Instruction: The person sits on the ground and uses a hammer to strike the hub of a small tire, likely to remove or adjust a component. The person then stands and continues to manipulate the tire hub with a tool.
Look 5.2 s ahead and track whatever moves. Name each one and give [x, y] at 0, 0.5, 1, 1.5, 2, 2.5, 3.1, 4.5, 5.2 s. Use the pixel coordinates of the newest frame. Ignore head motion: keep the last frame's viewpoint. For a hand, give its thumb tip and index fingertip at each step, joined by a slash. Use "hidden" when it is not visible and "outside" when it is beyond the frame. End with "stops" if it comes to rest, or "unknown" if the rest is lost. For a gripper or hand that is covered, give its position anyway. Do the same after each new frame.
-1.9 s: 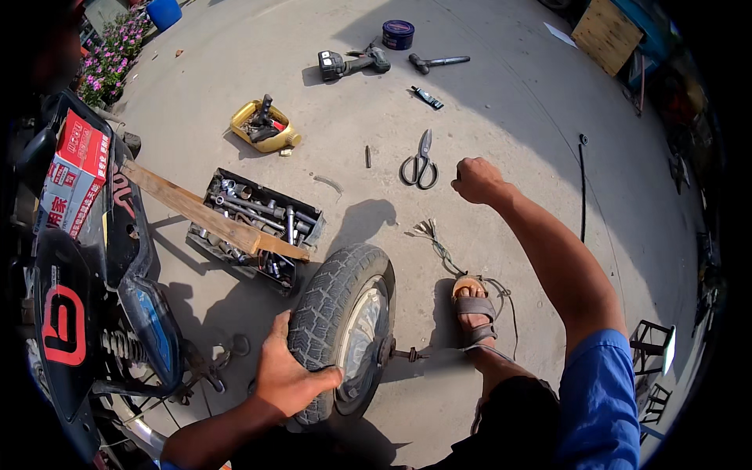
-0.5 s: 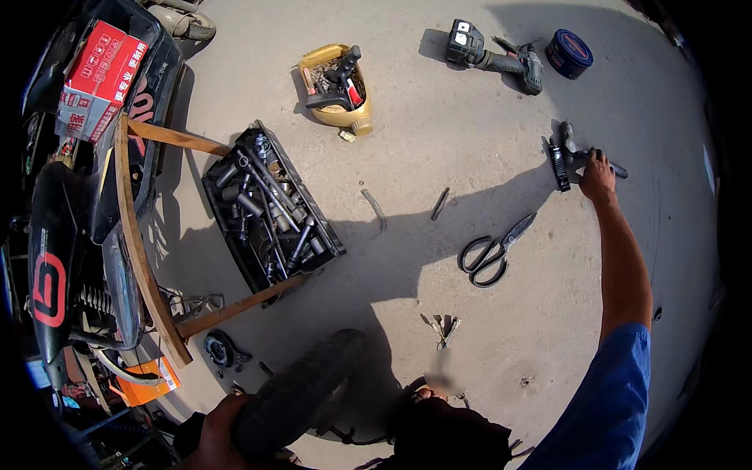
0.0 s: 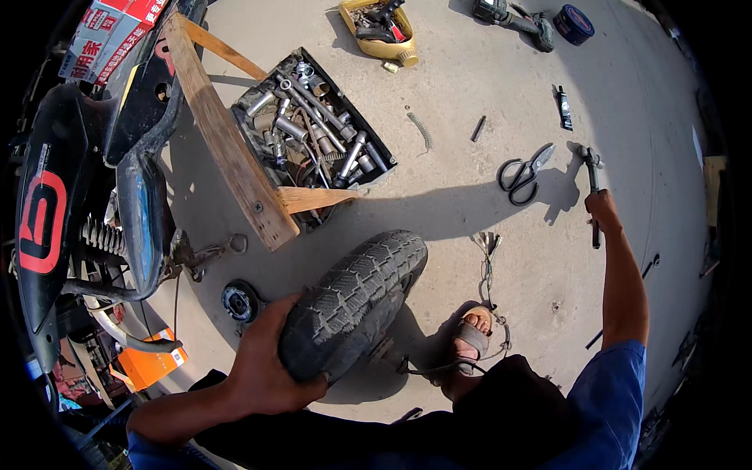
small tire with silver hub motor and cable: [355, 305] [322, 355] [323, 372] [319, 368] [334, 375] [335, 377] [332, 383] [336, 394] [335, 395]
metal ball-peen hammer: [593, 190] [557, 350] outside outside outside outside outside outside outside
left hand: [325, 379]/[305, 297] [310, 388]/[296, 330] [325, 378]/[308, 329] [310, 368]/[295, 326] [324, 373]/[319, 336] [330, 376]/[324, 338] [329, 385]/[323, 348] [332, 400]/[320, 368] [329, 403]/[317, 370]
right hand: [591, 198]/[594, 203] [560, 311]/[559, 322] [483, 453]/[481, 453] [403, 391]/[395, 393] [396, 381]/[386, 382] [409, 387]/[396, 390] [395, 379]/[386, 382] [408, 399]/[401, 395] [379, 394]/[385, 392]

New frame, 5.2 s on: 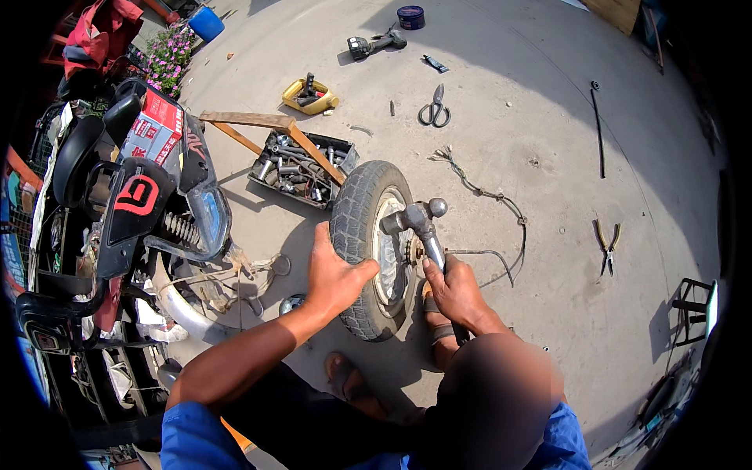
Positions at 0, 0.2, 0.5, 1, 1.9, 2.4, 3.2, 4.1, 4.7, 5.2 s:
small tire with silver hub motor and cable: [374, 250] [373, 252] [370, 255] [373, 251] [369, 248] [370, 236] [364, 232] [367, 231] [371, 220] [372, 218]
metal ball-peen hammer: [436, 255] [444, 250] [435, 256] [461, 249] [432, 254] [449, 267] [419, 275] [451, 276] [447, 285] [439, 279]
left hand: [372, 259]/[348, 229] [370, 261]/[347, 231] [371, 263]/[347, 232] [369, 263]/[346, 230] [363, 250]/[341, 222] [361, 208]/[349, 188] [351, 205]/[343, 190] [350, 190]/[347, 188] [345, 161]/[344, 165] [347, 157]/[343, 163]
right hand: [425, 264]/[438, 277] [437, 256]/[443, 275] [426, 267]/[438, 279] [442, 256]/[446, 273] [420, 264]/[433, 272] [438, 276]/[444, 285] [408, 284]/[424, 290] [441, 277]/[437, 293] [450, 275]/[441, 298] [437, 275]/[433, 298]

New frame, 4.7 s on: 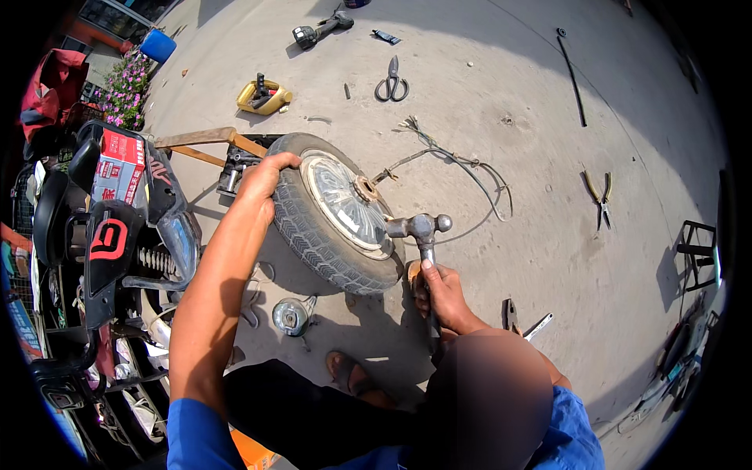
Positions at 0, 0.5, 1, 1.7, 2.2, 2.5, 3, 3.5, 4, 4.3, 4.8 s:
small tire with silver hub motor and cable: [336, 213] [337, 210] [341, 207] [338, 215] [333, 215] [329, 227] [323, 235] [323, 239] stops
metal ball-peen hammer: [429, 268] [419, 263] [421, 264] [420, 274] [421, 271] [437, 251] [426, 247] [411, 257] [415, 256] [414, 257] [420, 253]
left hand: [296, 157]/[298, 162] [298, 153]/[298, 159] [305, 149]/[303, 155] [299, 159]/[299, 163] [303, 175]/[285, 165] [298, 223]/[280, 191] [287, 258]/[270, 219] [292, 265]/[269, 223] [297, 266]/[271, 225] [304, 268]/[277, 222] [303, 273]/[274, 229]
right hand: [430, 257]/[425, 282] [415, 259]/[416, 283] [415, 261]/[414, 284] [417, 249]/[414, 273] [417, 253]/[415, 275] [438, 232]/[430, 253] [424, 230]/[417, 253] [406, 239]/[408, 263] [413, 238]/[414, 262] [418, 236]/[416, 257] [416, 233]/[419, 257]

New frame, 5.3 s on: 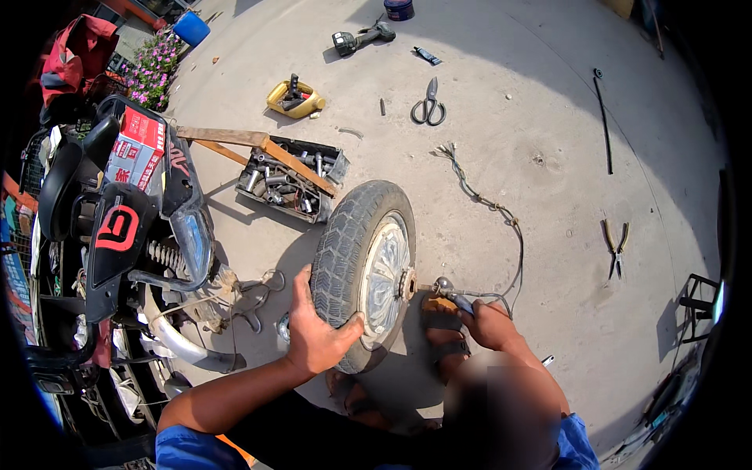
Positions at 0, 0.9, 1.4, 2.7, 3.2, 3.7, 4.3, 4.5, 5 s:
metal ball-peen hammer: [465, 305] [470, 265] [446, 277] [580, 284] [560, 291] stops
left hand: [359, 316]/[316, 264] [362, 312]/[331, 263] [354, 320]/[323, 269] [344, 357]/[309, 301] [359, 355]/[322, 298] [357, 353]/[319, 299] [353, 344]/[316, 289] [353, 343]/[317, 287] [350, 339]/[315, 285]
right hand: [458, 318]/[473, 317] [467, 249]/[456, 274] [439, 261]/[442, 287] [573, 289]/[578, 293] [520, 393]/[499, 393] [515, 444]/[451, 461] [522, 437]/[434, 461] [522, 436]/[426, 460] [520, 438]/[434, 462]

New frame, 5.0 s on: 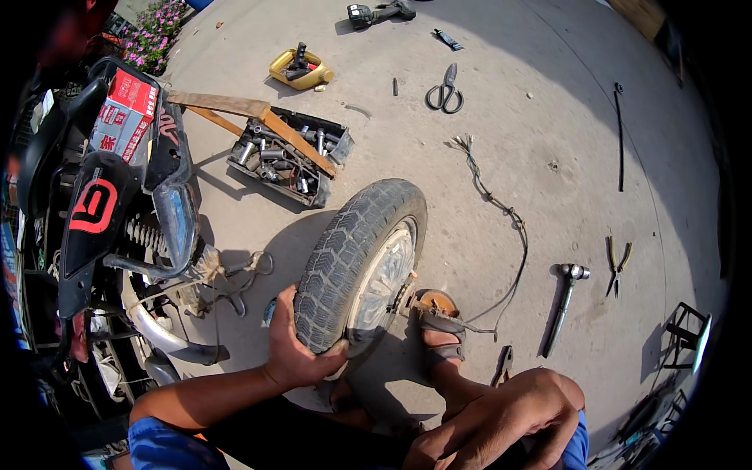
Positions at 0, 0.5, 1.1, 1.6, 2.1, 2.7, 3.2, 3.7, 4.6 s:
small tire with silver hub motor and cable: [361, 271] [358, 272] [367, 281] [361, 286] [396, 291] [428, 285] [443, 278] [450, 267] [450, 265]
left hand: [346, 345]/[309, 284] [324, 318]/[296, 264] [341, 299]/[323, 262] [376, 281]/[338, 256] [444, 306]/[386, 274] [385, 291]/[383, 287] [400, 290]/[395, 284] [394, 287]/[390, 285] [394, 276]/[393, 275]
right hand: outside [584, 306]/[573, 299] [507, 373]/[512, 377] [518, 279]/[518, 281] [384, 240]/[391, 191] [451, 221]/[445, 174] [475, 211]/[466, 169] [478, 189]/[471, 154] [480, 185]/[474, 153]

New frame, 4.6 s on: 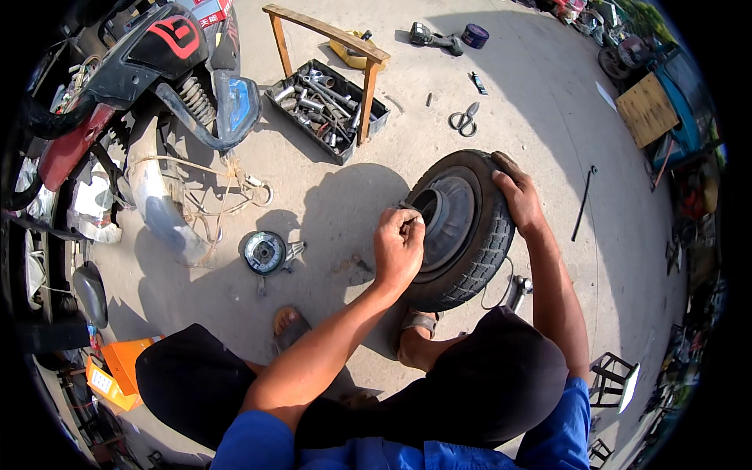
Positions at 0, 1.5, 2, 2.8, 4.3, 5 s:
small tire with silver hub motor and cable: [455, 230] [435, 253] [435, 247] [404, 240] [401, 218] [390, 214]
metal ball-peen hammer: [519, 294] [519, 294] [519, 294] [522, 305] [472, 253] [485, 256]
left hand: [420, 220]/[419, 219] [410, 224]/[405, 214] [448, 211]/[438, 195] [398, 196]/[386, 174] [418, 151]/[406, 152] [405, 145]/[392, 148]
right hand: [498, 175]/[495, 157] [456, 264]/[469, 212] [444, 267]/[459, 208] [496, 320]/[495, 322] [452, 256]/[440, 278] [478, 251]/[460, 275]

